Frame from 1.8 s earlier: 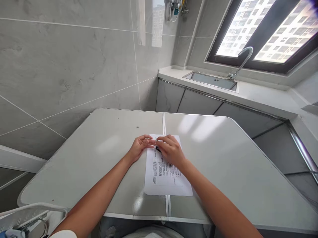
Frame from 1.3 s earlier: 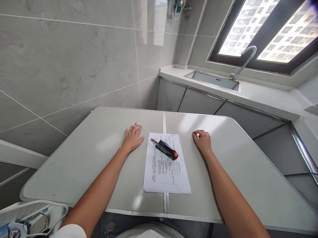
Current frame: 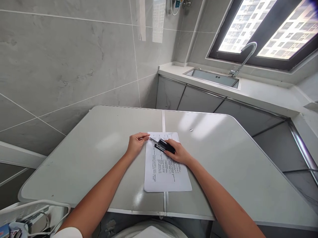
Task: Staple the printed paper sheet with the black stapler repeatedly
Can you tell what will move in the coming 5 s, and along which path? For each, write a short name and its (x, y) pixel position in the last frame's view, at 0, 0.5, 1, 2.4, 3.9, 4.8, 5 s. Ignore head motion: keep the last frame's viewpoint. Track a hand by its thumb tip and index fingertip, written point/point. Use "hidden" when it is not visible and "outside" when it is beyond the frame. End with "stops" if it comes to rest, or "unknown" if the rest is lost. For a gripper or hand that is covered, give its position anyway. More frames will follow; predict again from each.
left hand: (150, 137)/(151, 135) (154, 141)/(156, 140) (155, 141)/(158, 142) (153, 141)/(155, 142) (151, 142)/(153, 143) (156, 149)/(157, 155) (155, 149)/(156, 154)

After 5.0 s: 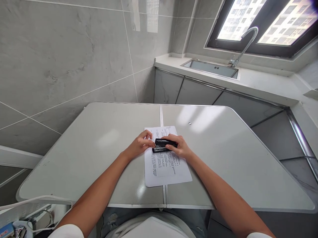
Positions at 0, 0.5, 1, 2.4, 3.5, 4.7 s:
black stapler with orange button: (164, 145) (163, 146) (187, 127) (185, 145) (182, 142) (175, 136)
printed white paper sheet: (166, 157) (166, 157) (167, 155) (151, 141) (154, 145) (154, 173)
left hand: (153, 144)/(154, 149) (152, 143)/(150, 144) (176, 170)/(173, 145) (161, 145)/(154, 131) (163, 151)/(164, 139) (167, 152)/(170, 143)
right hand: (166, 145)/(161, 140) (164, 147)/(159, 142) (186, 128)/(185, 123) (186, 145)/(180, 141) (182, 143)/(178, 139) (176, 137)/(169, 130)

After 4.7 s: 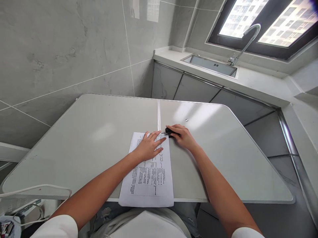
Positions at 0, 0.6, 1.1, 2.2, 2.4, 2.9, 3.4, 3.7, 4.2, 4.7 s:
right hand: (172, 133)/(166, 126) (172, 133)/(165, 127) (172, 133)/(165, 127) (172, 133)/(164, 128) (171, 134)/(163, 129) (168, 133)/(162, 130) (169, 133)/(164, 133) (169, 133)/(164, 134) (169, 133)/(163, 132) (170, 133)/(164, 131)

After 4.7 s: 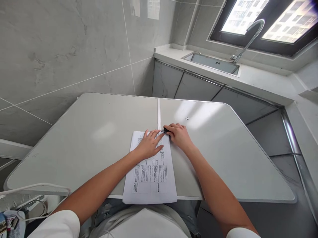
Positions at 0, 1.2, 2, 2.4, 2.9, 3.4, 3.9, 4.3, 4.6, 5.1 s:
black stapler with orange button: (167, 131) (176, 127) (153, 146) (187, 142) (192, 146) (192, 146) (192, 146) (192, 146) (192, 146) (179, 149)
printed white paper sheet: (150, 167) (151, 167) (155, 164) (188, 158) (190, 158) (190, 158) (190, 158) (190, 158) (192, 159) (177, 161)
small strip of metal staples: hidden hidden (134, 126) hidden hidden hidden (140, 129) hidden hidden hidden
left hand: (163, 145)/(165, 134) (162, 144)/(163, 135) (135, 126)/(137, 124) (138, 127)/(139, 125) (138, 127)/(140, 125) (138, 127)/(140, 125) (144, 129)/(146, 130) (168, 156)/(174, 151) (176, 163)/(182, 156) (164, 150)/(166, 146)
right hand: (170, 131)/(164, 129) (174, 127)/(174, 122) (156, 150)/(155, 149) (185, 144)/(185, 141) (210, 131)/(211, 138) (214, 134)/(216, 138) (211, 132)/(214, 138) (199, 134)/(196, 134) (190, 135)/(186, 131) (179, 137)/(176, 133)

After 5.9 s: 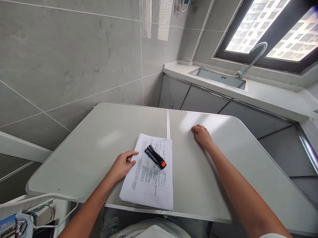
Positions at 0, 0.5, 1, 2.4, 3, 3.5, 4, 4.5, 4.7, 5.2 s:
black stapler with orange button: (156, 157) (140, 156) (141, 152) (141, 152) (143, 149) (144, 149) (146, 150) (155, 151) (153, 152) (149, 153)
printed white paper sheet: (150, 171) (136, 169) (137, 165) (137, 165) (137, 165) (139, 161) (141, 161) (149, 163) (148, 164) (144, 164)
small strip of metal staples: hidden (160, 125) (143, 121) (145, 121) stops
left hand: (136, 161)/(139, 154) (121, 164)/(123, 156) (141, 180)/(134, 160) (127, 120)/(122, 129) (141, 133)/(132, 135) (138, 128)/(128, 133) (134, 129)/(125, 134) (136, 132)/(127, 135) (137, 132)/(127, 136) (137, 129)/(127, 133)
right hand: (195, 130)/(190, 130) (162, 126)/(158, 126) (144, 122)/(141, 121) (180, 135)/(178, 136) (147, 160)/(146, 147) (146, 159)/(145, 149) (149, 159)/(146, 148) (160, 160)/(155, 150) (157, 161)/(153, 150) (161, 145)/(160, 140)

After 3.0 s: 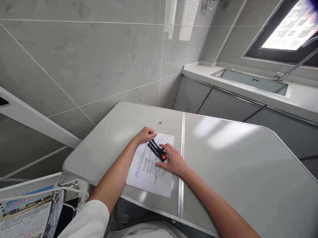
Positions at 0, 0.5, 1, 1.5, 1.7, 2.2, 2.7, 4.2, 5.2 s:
black stapler with orange button: (158, 150) (157, 150) (159, 151) (168, 154) (166, 154) (162, 154) (162, 154) (185, 152) (185, 150)
printed white paper sheet: (153, 163) (154, 161) (156, 161) (163, 165) (161, 165) (157, 164) (156, 165) (185, 164) (184, 162)
left hand: (156, 134)/(147, 135) (153, 129)/(144, 132) (150, 130)/(141, 133) (151, 132)/(142, 134) (152, 133)/(143, 134) (152, 129)/(143, 132) (151, 133)/(142, 135) (175, 158)/(178, 145) (174, 153)/(174, 149)
right hand: (159, 161)/(160, 148) (159, 160)/(158, 150) (161, 160)/(159, 149) (173, 164)/(168, 152) (169, 163)/(166, 152) (175, 149)/(174, 143) (169, 149)/(171, 143) (187, 155)/(187, 149) (193, 153)/(196, 153)

